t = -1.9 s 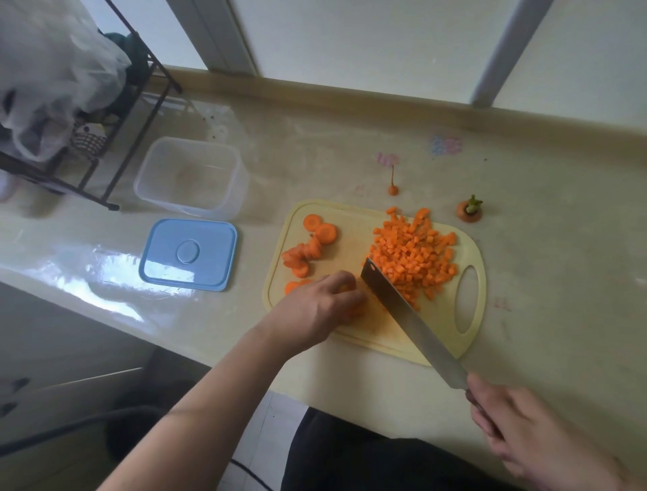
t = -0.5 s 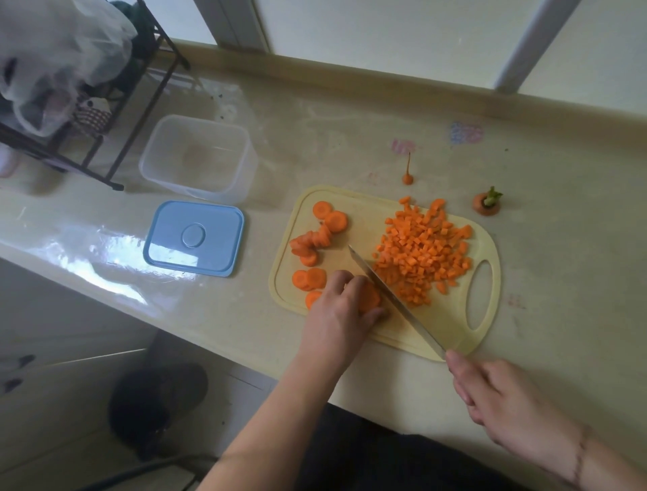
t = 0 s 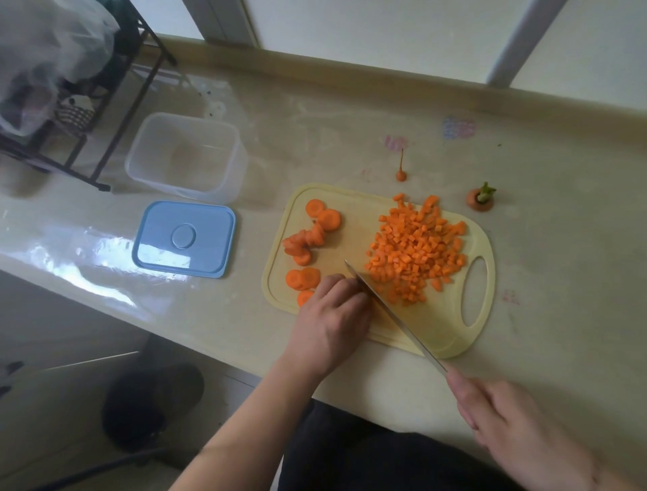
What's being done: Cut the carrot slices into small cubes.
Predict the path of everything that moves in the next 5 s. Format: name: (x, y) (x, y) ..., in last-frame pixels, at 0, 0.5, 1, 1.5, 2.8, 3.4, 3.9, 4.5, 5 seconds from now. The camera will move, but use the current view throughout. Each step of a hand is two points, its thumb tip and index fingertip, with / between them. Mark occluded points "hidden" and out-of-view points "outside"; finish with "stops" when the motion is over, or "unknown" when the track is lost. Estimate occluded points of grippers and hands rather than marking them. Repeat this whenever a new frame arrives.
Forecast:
steel cleaver with wooden handle: (407, 331) (406, 317) (388, 315) (397, 334) (389, 311) (437, 289) (447, 302) (441, 315) (418, 326)
bunch of carrot strips: (363, 296) (364, 295) (368, 293) (369, 294) (379, 295) (399, 286) (419, 262) hidden hidden
left hand: (366, 300)/(367, 293) (363, 304)/(362, 298) (366, 304)/(366, 300) (359, 306)/(359, 303) (356, 309)/(356, 304) (332, 277)/(342, 268) (423, 265)/(391, 271) (339, 217)/(331, 193) (339, 223)/(333, 204)
right hand: (460, 379)/(485, 417) (447, 359)/(471, 401) (429, 353)/(457, 397) (448, 377)/(482, 414) (430, 346)/(463, 394) (482, 339)/(516, 372) (473, 338)/(511, 357) (487, 363)/(538, 393) (459, 345)/(482, 408)

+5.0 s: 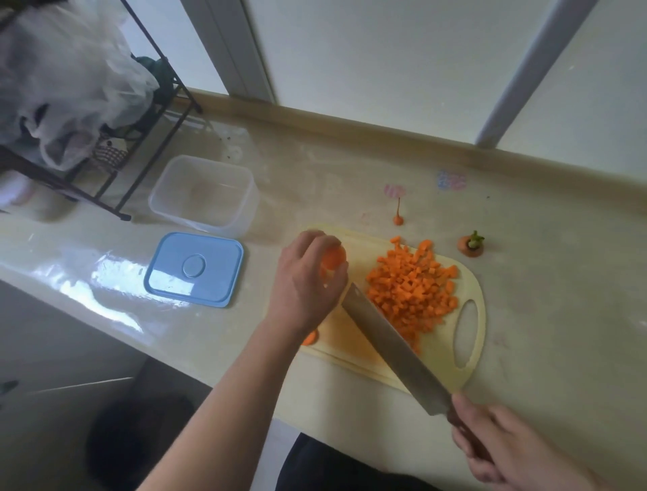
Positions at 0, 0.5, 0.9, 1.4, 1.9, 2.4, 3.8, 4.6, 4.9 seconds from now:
steel cleaver with wooden handle: (408, 364) (395, 343) (389, 350) (392, 366) (384, 350) (381, 359) (370, 355) (405, 389) (400, 401)
stacked carrot slices: (333, 258) hidden hidden hidden hidden hidden (358, 332) (366, 346) (360, 353)
left hand: (339, 262)/(334, 245) (366, 338)/(370, 319) (367, 333)/(366, 321) (362, 340)/(365, 331) (362, 340)/(362, 334) (357, 342)/(360, 339) (352, 341)/(355, 341) (355, 346)/(365, 330) (366, 357)/(373, 337)
right hand: (446, 385)/(469, 450) (423, 380)/(447, 432) (415, 391)/(442, 429) (423, 414)/(462, 461) (414, 384)/(448, 437) (424, 405)/(446, 452) (405, 393)/(437, 439) (473, 483)/(459, 427) (432, 433)/(473, 449)

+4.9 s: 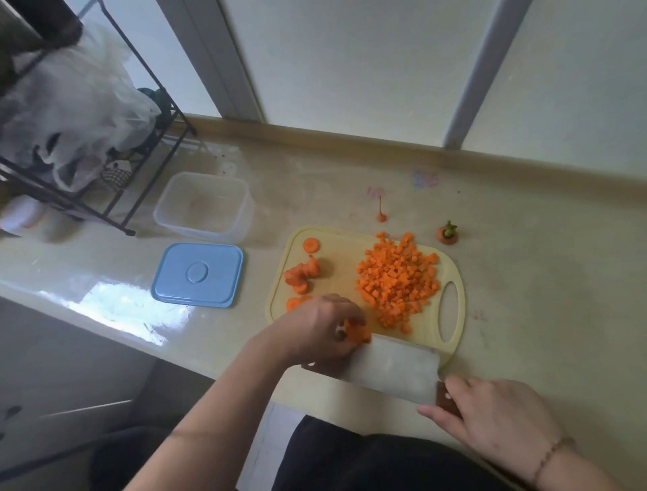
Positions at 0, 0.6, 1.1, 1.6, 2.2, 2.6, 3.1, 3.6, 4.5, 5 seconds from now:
steel cleaver with wooden handle: (392, 368) (405, 385) (446, 370) (452, 349) (446, 341) (445, 337) (382, 325) (384, 323) (378, 333) (376, 334)
stacked carrot slices: (355, 331) (349, 321) (349, 323) (357, 314) (352, 313) (354, 317) (347, 319) (355, 316) stops
left hand: (361, 336)/(366, 319) (344, 332)/(364, 291) (337, 329)/(351, 315) (347, 313)/(351, 313) (352, 320)/(355, 308) (355, 322)/(362, 304) (351, 335)/(345, 312) (369, 325)/(342, 299) (357, 323)/(355, 318) (352, 327)/(351, 323)
right hand: (420, 388)/(459, 405) (446, 413)/(487, 425) (498, 422)/(528, 436) (501, 403)/(533, 426) (492, 395)/(522, 420) (493, 388)/(510, 415) (412, 354)/(435, 395) (421, 356)/(450, 400) (417, 363)/(448, 407) (414, 367)/(448, 410)

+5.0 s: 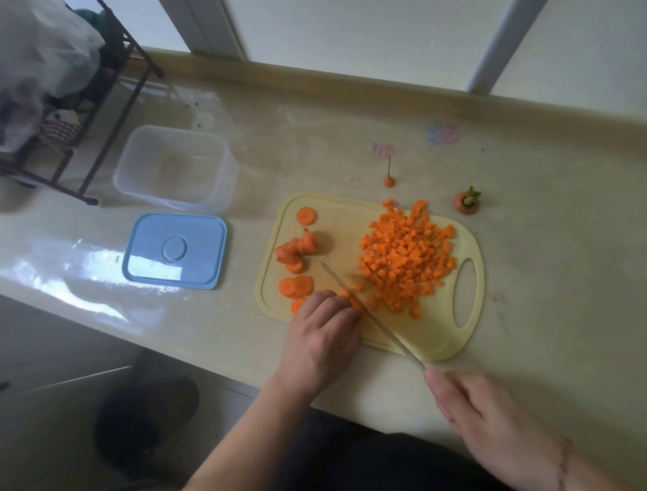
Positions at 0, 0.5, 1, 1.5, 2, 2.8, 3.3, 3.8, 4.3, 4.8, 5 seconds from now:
steel cleaver with wooden handle: (384, 328) (370, 315) (377, 309) (405, 296) (416, 320) (401, 325) (392, 320) (396, 323) (388, 332) (385, 336) (385, 341)
stacked carrot slices: (357, 300) (357, 297) (368, 292) (380, 287) hidden hidden hidden hidden hidden hidden hidden
left hand: (355, 313)/(354, 308) (354, 311)/(353, 306) (368, 313)/(355, 293) (363, 282)/(365, 273) (375, 295)/(357, 292) (312, 313)/(295, 293) (313, 288)/(308, 278) (358, 303)/(355, 298) (362, 313)/(365, 309) (359, 316)/(364, 315) (355, 316)/(359, 316)
right hand: (435, 377)/(466, 411) (412, 361)/(441, 397) (411, 341)/(437, 390) (439, 343)/(458, 388) (438, 358)/(472, 374) (447, 369)/(470, 409) (435, 354)/(460, 409) (435, 368)/(461, 413) (435, 373)/(462, 413) (431, 379)/(459, 416) (434, 384)/(464, 419)

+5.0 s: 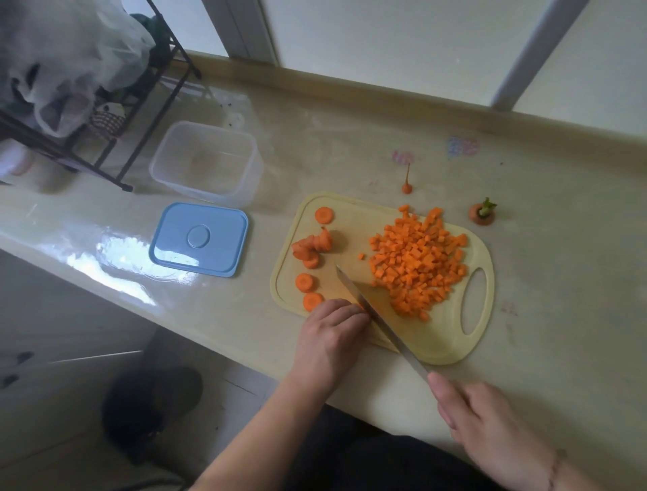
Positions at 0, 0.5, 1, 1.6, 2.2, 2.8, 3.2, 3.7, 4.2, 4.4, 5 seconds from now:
steel cleaver with wooden handle: (392, 337) (385, 323) (436, 323) (414, 323) (401, 321) (386, 324) (385, 332) (384, 322) (380, 331) (381, 331) (375, 322)
round carrot slice: hidden hidden hidden (376, 307) (351, 298) (350, 299) (349, 300) (349, 301) (351, 299) (352, 298) (348, 304)
left hand: (364, 313)/(368, 315) (358, 314)/(363, 317) (359, 304)/(371, 302) (371, 305)/(370, 300) (354, 300)/(342, 304) (357, 302)/(359, 297) (350, 307)/(354, 304) (335, 307)/(340, 303) (343, 301)/(345, 297) (341, 303)/(343, 298) (325, 303)/(327, 299)
right hand: (437, 379)/(464, 420) (421, 364)/(451, 409) (476, 361)/(504, 421) (450, 359)/(478, 415) (446, 367)/(465, 413) (427, 363)/(451, 408) (429, 370)/(459, 415) (426, 367)/(452, 410) (421, 374)/(455, 412) (421, 371)/(456, 412) (414, 364)/(440, 407)

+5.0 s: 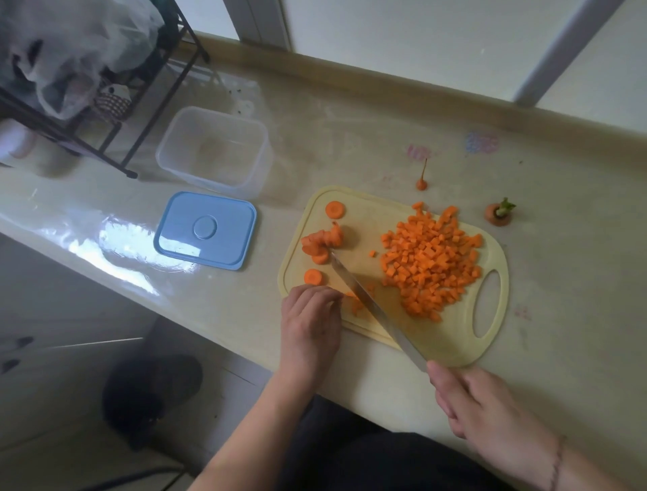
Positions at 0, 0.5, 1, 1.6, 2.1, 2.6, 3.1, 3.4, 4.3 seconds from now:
steel cleaver with wooden handle: (388, 324) (380, 324) (380, 337) (408, 323) (407, 335) (403, 322) (391, 320) (408, 346) (402, 353)
round carrot slice: (356, 302) (366, 291) (377, 288) hidden hidden hidden hidden hidden hidden
round carrot slice: hidden hidden (308, 302) (352, 303) (366, 307) (380, 310) hidden hidden (375, 318)
left hand: (335, 300)/(336, 296) (327, 306)/(329, 291) (316, 310)/(304, 274) (356, 309)/(348, 287) (380, 313)/(380, 309) (375, 313)/(374, 310) (372, 311)/(372, 310) (371, 312)/(371, 311) (325, 293)/(333, 284)
right hand: (431, 370)/(453, 412) (420, 368)/(444, 412) (424, 373)/(444, 423) (447, 360)/(469, 416) (455, 375)/(476, 418) (445, 365)/(467, 413) (430, 355)/(457, 406) (462, 395)/(481, 430) (462, 424)/(482, 425)

